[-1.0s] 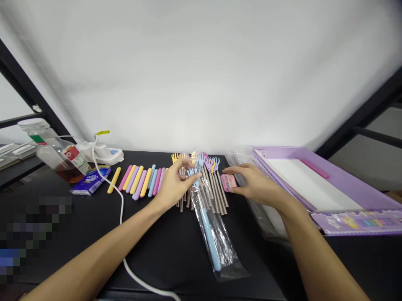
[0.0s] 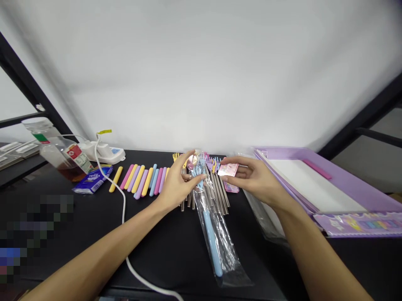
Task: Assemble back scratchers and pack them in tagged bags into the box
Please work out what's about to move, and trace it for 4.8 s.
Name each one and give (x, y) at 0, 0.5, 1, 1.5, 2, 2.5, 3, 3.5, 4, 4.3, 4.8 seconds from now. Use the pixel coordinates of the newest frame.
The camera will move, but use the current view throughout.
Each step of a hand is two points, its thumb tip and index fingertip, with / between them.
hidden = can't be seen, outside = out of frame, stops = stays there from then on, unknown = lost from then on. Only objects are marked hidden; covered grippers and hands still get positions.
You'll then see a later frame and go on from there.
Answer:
blue back scratcher in clear bag: (209, 224) (211, 234) (209, 231) (208, 231) (210, 231) (210, 233) (208, 234) (206, 231) (209, 227) (204, 227) (202, 227)
pink printed tag card: (227, 170) (211, 154) (206, 151) (207, 156) (207, 160) (207, 163) (210, 162) (210, 160) (203, 155) (205, 161) (206, 159)
left hand: (206, 174)/(196, 151) (211, 183)/(201, 147) (213, 185)/(197, 146) (212, 186)/(200, 148) (213, 186)/(197, 147) (213, 187)/(197, 147) (215, 189)/(193, 145) (215, 185)/(193, 145) (212, 182)/(190, 151) (211, 183)/(191, 159) (211, 184)/(191, 168)
right hand: (221, 177)/(220, 165) (215, 154)/(211, 153) (216, 149)/(208, 149) (213, 152)/(209, 151) (212, 154)/(208, 153) (208, 160)/(210, 159) (212, 160)/(206, 158) (212, 160)/(211, 154) (203, 152)/(209, 159) (205, 157)/(210, 155) (201, 152)/(209, 158)

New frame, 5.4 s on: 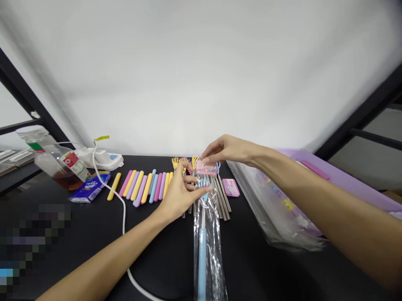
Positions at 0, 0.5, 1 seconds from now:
blue back scratcher in clear bag: (204, 235) (209, 233) (262, 188)
pink printed tag card: (206, 168) (211, 164) (234, 126)
left hand: (213, 189)/(192, 174) (218, 186)/(198, 173) (249, 141)/(225, 146)
right hand: (202, 162)/(202, 162) (214, 162)/(217, 161) (261, 175)/(261, 163)

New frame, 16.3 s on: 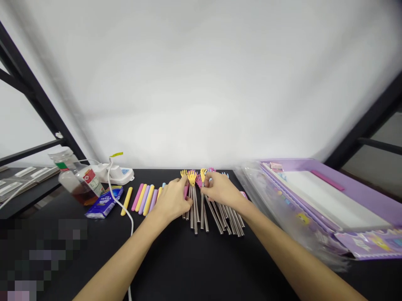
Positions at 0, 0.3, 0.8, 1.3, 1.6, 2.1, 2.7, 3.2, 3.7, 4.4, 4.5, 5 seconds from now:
pink handle grip: (186, 190) (181, 186) (190, 182) (193, 183) (193, 183) (195, 186) (202, 193) (201, 197) (195, 190) (192, 189) (196, 193) (203, 202)
metal rod with pink claw: (208, 201) (208, 201) (210, 199) (212, 196) (214, 195) (235, 183) (250, 178) (240, 174) (242, 172) (245, 183) (246, 185) (238, 196)
left hand: (185, 198)/(188, 189) (183, 188)/(186, 179) (192, 190)/(191, 170) (196, 197)/(195, 178) (195, 193)/(197, 177) (200, 185)/(203, 181) (212, 197)/(215, 188) (210, 197)/(211, 192) (205, 192)/(205, 187) (202, 192)/(201, 189) (206, 195)/(203, 190) (221, 203)/(214, 216)
right hand: (206, 191)/(207, 187) (220, 182)/(220, 181) (209, 201)/(203, 195) (204, 200)/(204, 194) (211, 196)/(209, 189) (224, 179)/(222, 169) (247, 159)/(249, 167) (242, 159)/(245, 168) (246, 162)/(250, 171) (238, 171)/(247, 194) (235, 172)/(244, 197) (220, 181)/(235, 208)

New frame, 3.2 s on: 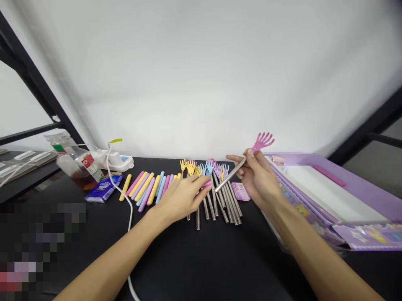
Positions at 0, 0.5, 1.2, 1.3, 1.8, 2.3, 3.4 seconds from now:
pink handle grip: (200, 187) (194, 181) (191, 180) (195, 183) (202, 192) (187, 175) (186, 180)
metal rod with pink claw: (242, 164) (244, 162) (246, 173) (247, 175) (238, 185) (225, 169) (224, 181)
left hand: (209, 186)/(211, 181) (205, 181)/(205, 176) (202, 181)/(200, 177) (205, 183)/(203, 179) (220, 191)/(213, 205) (198, 177)/(202, 171) (207, 182)/(202, 178)
right hand: (245, 148)/(247, 158) (249, 151)/(252, 161) (239, 161)/(247, 184) (237, 162)/(244, 186) (220, 170)/(234, 198) (234, 171)/(235, 175) (231, 181)/(237, 191)

